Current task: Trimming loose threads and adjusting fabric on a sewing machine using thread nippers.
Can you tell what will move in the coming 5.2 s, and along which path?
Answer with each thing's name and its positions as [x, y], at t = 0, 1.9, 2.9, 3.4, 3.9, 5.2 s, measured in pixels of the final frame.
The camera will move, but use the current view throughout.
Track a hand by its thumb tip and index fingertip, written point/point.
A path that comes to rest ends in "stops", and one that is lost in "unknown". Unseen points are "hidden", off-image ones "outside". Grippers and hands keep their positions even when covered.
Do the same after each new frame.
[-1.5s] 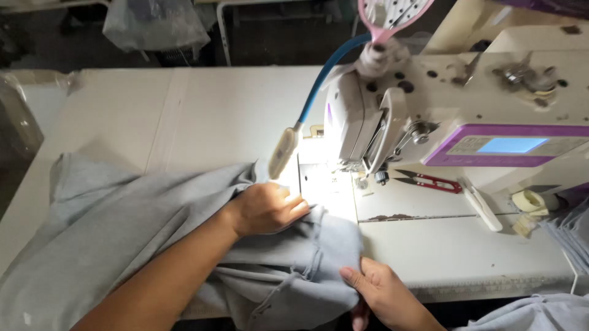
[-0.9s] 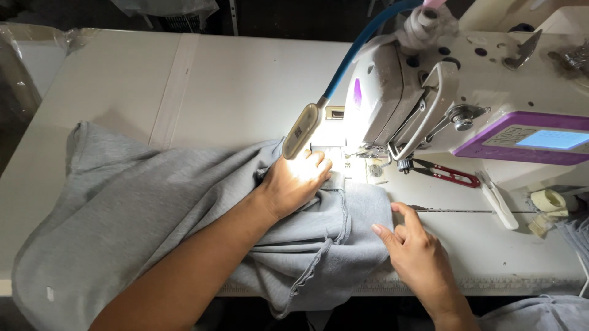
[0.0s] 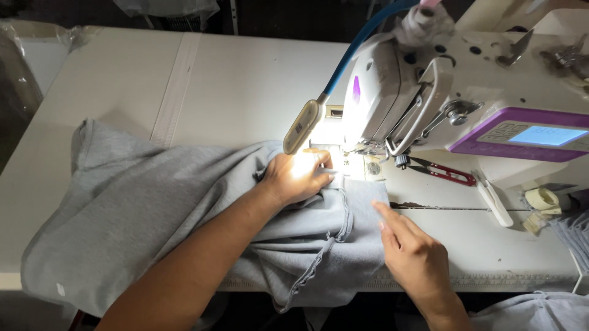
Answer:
gray sweatshirt: [193, 216] [208, 231] [216, 206] [216, 207] [214, 207] [210, 206]
left hand: [330, 174]/[325, 169] [44, 144]/[34, 125] [347, 240]/[351, 200] [347, 244]/[352, 206] [343, 244]/[349, 207] [339, 208]/[344, 183]
right hand: [385, 228]/[375, 204] [397, 325]/[393, 329] [366, 206]/[351, 185] [372, 199]/[347, 184] [364, 194]/[347, 182] [342, 212]/[347, 179]

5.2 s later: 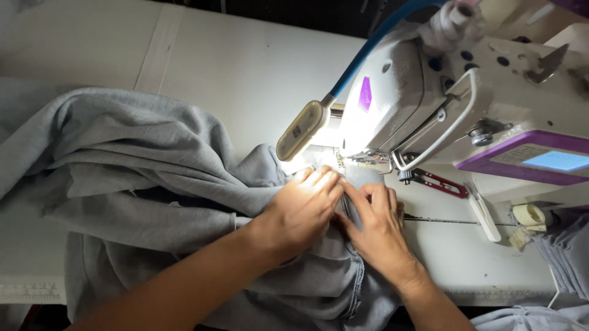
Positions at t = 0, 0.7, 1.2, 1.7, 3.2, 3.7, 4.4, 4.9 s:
gray sweatshirt: [191, 204] [156, 214] [151, 221] [158, 231] [166, 216] stops
red thread nippers: [438, 183] [438, 183] [438, 183] [438, 183] [371, 257] stops
left hand: [333, 212]/[339, 186] [326, 218]/[304, 222] [321, 245]/[331, 222] [331, 231]/[325, 226] stops
right hand: [335, 216]/[343, 181] [347, 225]/[339, 208] [350, 241]/[338, 229] [361, 232]/[357, 209] [357, 258]/[356, 241] [354, 257]/[356, 240] [355, 250]/[354, 236] [355, 256]/[354, 241]

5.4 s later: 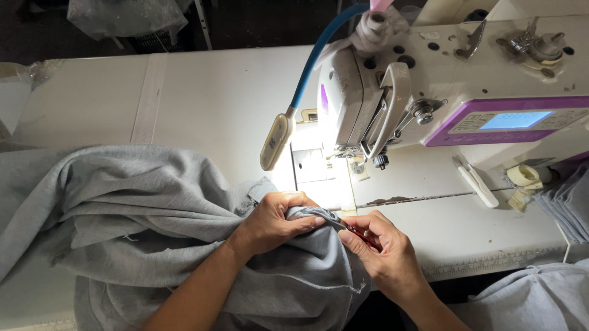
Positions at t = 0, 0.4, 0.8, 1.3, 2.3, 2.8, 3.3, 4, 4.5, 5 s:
red thread nippers: [357, 233] [358, 232] [358, 232] [355, 230] [354, 229] [354, 229] [350, 228] [346, 226] [346, 226] [358, 209]
left hand: [322, 222]/[322, 217] [322, 221]/[322, 217] [321, 223]/[322, 219] [320, 225]/[318, 223] [318, 226]/[311, 225] [319, 225]/[316, 223] [319, 229]/[313, 226] [317, 228]/[312, 228] [321, 228]/[312, 227] [321, 225]/[317, 222]
right hand: [344, 237]/[341, 223] [344, 236]/[344, 226] [342, 232]/[340, 227] [339, 236]/[337, 219] [339, 234]/[336, 221] [340, 234]/[337, 223] [334, 234]/[331, 221] [328, 231]/[327, 221] [327, 228]/[328, 221] [359, 219]/[350, 207]

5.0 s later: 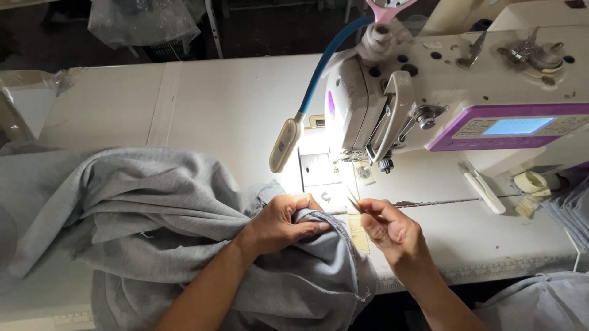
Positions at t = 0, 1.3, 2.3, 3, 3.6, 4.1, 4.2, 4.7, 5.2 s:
red thread nippers: [362, 211] [358, 253] [370, 261] [367, 230] [377, 291] [368, 285] [367, 285] [368, 282] [371, 281]
left hand: [326, 227]/[323, 224] [308, 179]/[282, 158] [330, 235]/[322, 219] [333, 237]/[328, 218] [345, 274]/[343, 256] [341, 271]/[342, 256] [340, 268]/[341, 255] [341, 274]/[340, 257] [344, 239]/[346, 217]
right hand: [363, 221]/[355, 210] [347, 260]/[350, 237] [363, 268]/[355, 242] [369, 240]/[364, 226] [368, 297]/[370, 277] [357, 292]/[363, 273] [355, 288]/[360, 271] [356, 280]/[356, 276] [354, 279]/[359, 254]

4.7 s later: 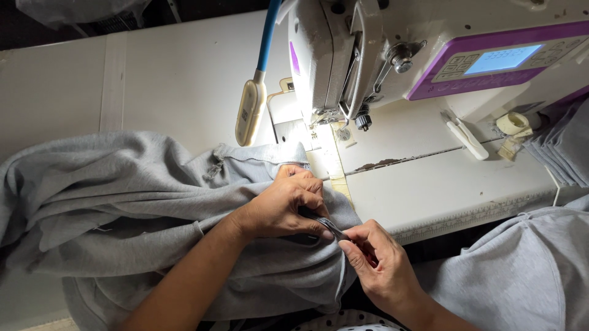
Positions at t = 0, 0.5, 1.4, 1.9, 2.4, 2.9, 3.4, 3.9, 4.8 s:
gray sweatshirt: [164, 225] [162, 229] [159, 234] [160, 231] [159, 232] [161, 239] [148, 246] [114, 253] [153, 222]
red thread nippers: [357, 246] [360, 245] [359, 241] [355, 239] [374, 213] [374, 279] [351, 241] [377, 217] [374, 207]
left hand: [327, 242]/[326, 225] [327, 207]/[327, 183] [338, 241]/[328, 192] [334, 239]/[325, 189] [335, 241]/[321, 187] [340, 327]/[318, 303] [297, 315]/[295, 298] [271, 241]/[251, 213] [303, 210]/[298, 205]
right hand: [344, 246]/[344, 242] [342, 245]/[346, 219] [349, 249]/[352, 230] [343, 246]/[346, 228] [372, 227]/[371, 209] [362, 281]/[343, 267] [342, 236]/[328, 235] [351, 234]/[352, 222] [355, 217]/[355, 212]

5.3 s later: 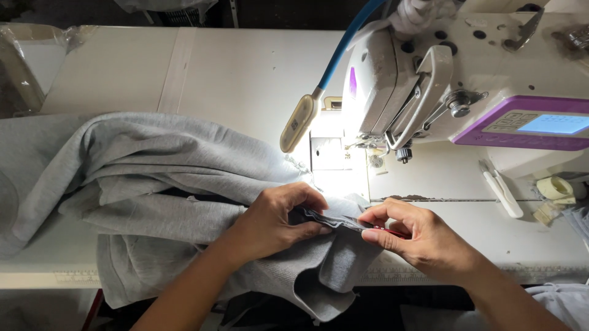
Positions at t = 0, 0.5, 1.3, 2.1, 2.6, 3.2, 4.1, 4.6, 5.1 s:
red thread nippers: [379, 229] [382, 234] [375, 236] [366, 231] [368, 231] [363, 235] [359, 240] [353, 238] [340, 234]
left hand: [327, 231]/[323, 213] [328, 236]/[321, 213] [330, 239]/[321, 212] [331, 238]/[320, 205] [324, 243]/[321, 212] [321, 232]/[317, 214] [322, 236]/[310, 218] [323, 237]/[313, 222] [326, 242]/[312, 218]
right hand: [367, 236]/[358, 226] [367, 236]/[359, 235] [359, 242]/[357, 236] [349, 239]/[345, 232] [351, 236]/[347, 228] [347, 241]/[341, 230] [344, 247]/[338, 236] [340, 246]/[336, 236] [332, 243]/[329, 234]

